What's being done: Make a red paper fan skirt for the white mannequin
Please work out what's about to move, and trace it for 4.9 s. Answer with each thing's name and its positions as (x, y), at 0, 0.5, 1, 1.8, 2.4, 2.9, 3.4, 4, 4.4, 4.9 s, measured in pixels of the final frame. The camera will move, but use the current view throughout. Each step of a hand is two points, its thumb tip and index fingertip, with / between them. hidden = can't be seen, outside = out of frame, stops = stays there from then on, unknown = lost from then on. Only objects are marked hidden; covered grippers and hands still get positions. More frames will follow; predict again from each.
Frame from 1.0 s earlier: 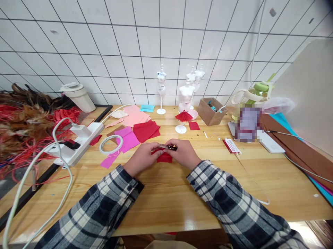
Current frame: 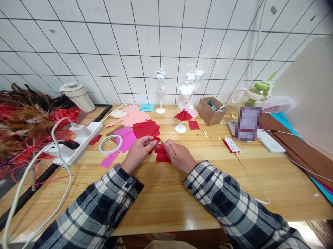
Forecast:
small black thread snips: (162, 142) (163, 143) (164, 142) (164, 146) (181, 132) (180, 133) (184, 137) (178, 140) (182, 136) (175, 139)
red paper sheet: (145, 129) (145, 129) (145, 129) (145, 129) (145, 129) (145, 129) (145, 129) (144, 130) (145, 130) (157, 140)
small red paper rectangle: (163, 158) (163, 158) (163, 158) (163, 158) (163, 158) (164, 158) (146, 162) stops
small red paper rectangle: (161, 149) (161, 149) (161, 149) (161, 149) (161, 149) (162, 151) (151, 150) (151, 150) (151, 150) hidden
small red paper piece: (155, 143) (158, 144) (157, 144) (160, 149) (149, 142) (159, 153) (147, 154) (147, 154) (147, 154) hidden
left hand: (160, 141)/(158, 143) (163, 143)/(161, 146) (162, 143)/(160, 145) (164, 147)/(163, 149) (155, 141)/(156, 137) (166, 164)/(167, 148) (140, 137)/(141, 133) (141, 137)/(141, 138) (134, 132)/(134, 131) (147, 136)/(148, 137)
right hand: (165, 145)/(166, 150) (165, 144)/(165, 150) (166, 143)/(166, 149) (164, 145)/(164, 152) (181, 135)/(179, 124) (182, 137)/(177, 131) (182, 137)/(181, 136) (179, 143)/(172, 137) (185, 140)/(179, 133) (169, 139)/(165, 135)

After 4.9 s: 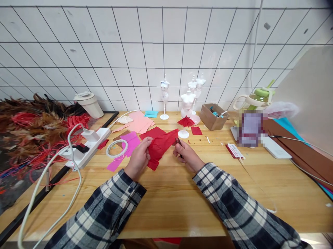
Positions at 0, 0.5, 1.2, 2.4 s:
small black thread snips: (178, 143) (187, 142) hidden (169, 158)
red paper sheet: (162, 144) (169, 150) (162, 142) (160, 141)
left hand: (152, 141)/(153, 142) (162, 150)/(166, 147) (164, 149)/(162, 148) (163, 148)/(159, 146)
right hand: (173, 143)/(169, 140) (176, 144)/(177, 143) unknown

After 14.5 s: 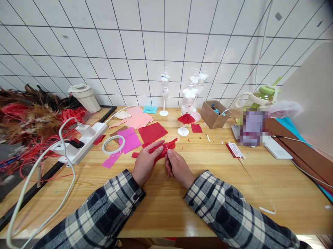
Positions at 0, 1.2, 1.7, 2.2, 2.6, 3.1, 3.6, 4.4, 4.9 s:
small black thread snips: (167, 152) (169, 150) (168, 150) (166, 163) (179, 145) (173, 147) (176, 143) (182, 153) (186, 147)
red paper sheet: (161, 151) (162, 155) (161, 155) (143, 145) (148, 148) stops
wide red paper sheet: (153, 132) (153, 132) (153, 132) (153, 132) (153, 132) (145, 131) (133, 142) (162, 160) (167, 156)
left hand: (165, 148)/(163, 139) (166, 149)/(163, 141) (165, 149)/(166, 145) (147, 137)/(146, 131) (140, 139)/(142, 133) (137, 137)/(138, 137) (120, 157)/(117, 154) (156, 146)/(159, 146) (162, 157)/(165, 150)
right hand: (167, 149)/(166, 159) (169, 149)/(168, 158) (168, 149)/(168, 158) (158, 169)/(154, 167) (175, 148)/(177, 136) (175, 150)/(172, 148) (177, 151)/(170, 144) (174, 158)/(169, 150) (177, 152)/(176, 141)

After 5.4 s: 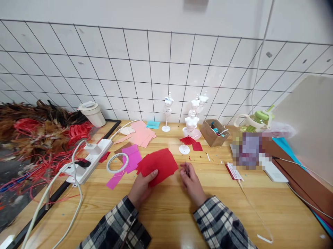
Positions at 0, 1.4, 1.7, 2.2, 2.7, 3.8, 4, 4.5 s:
small black thread snips: (186, 169) (171, 187) stops
left hand: (158, 171)/(159, 162) (161, 171)/(156, 157) stops
right hand: (179, 172)/(176, 170) (170, 180)/(168, 188) stops

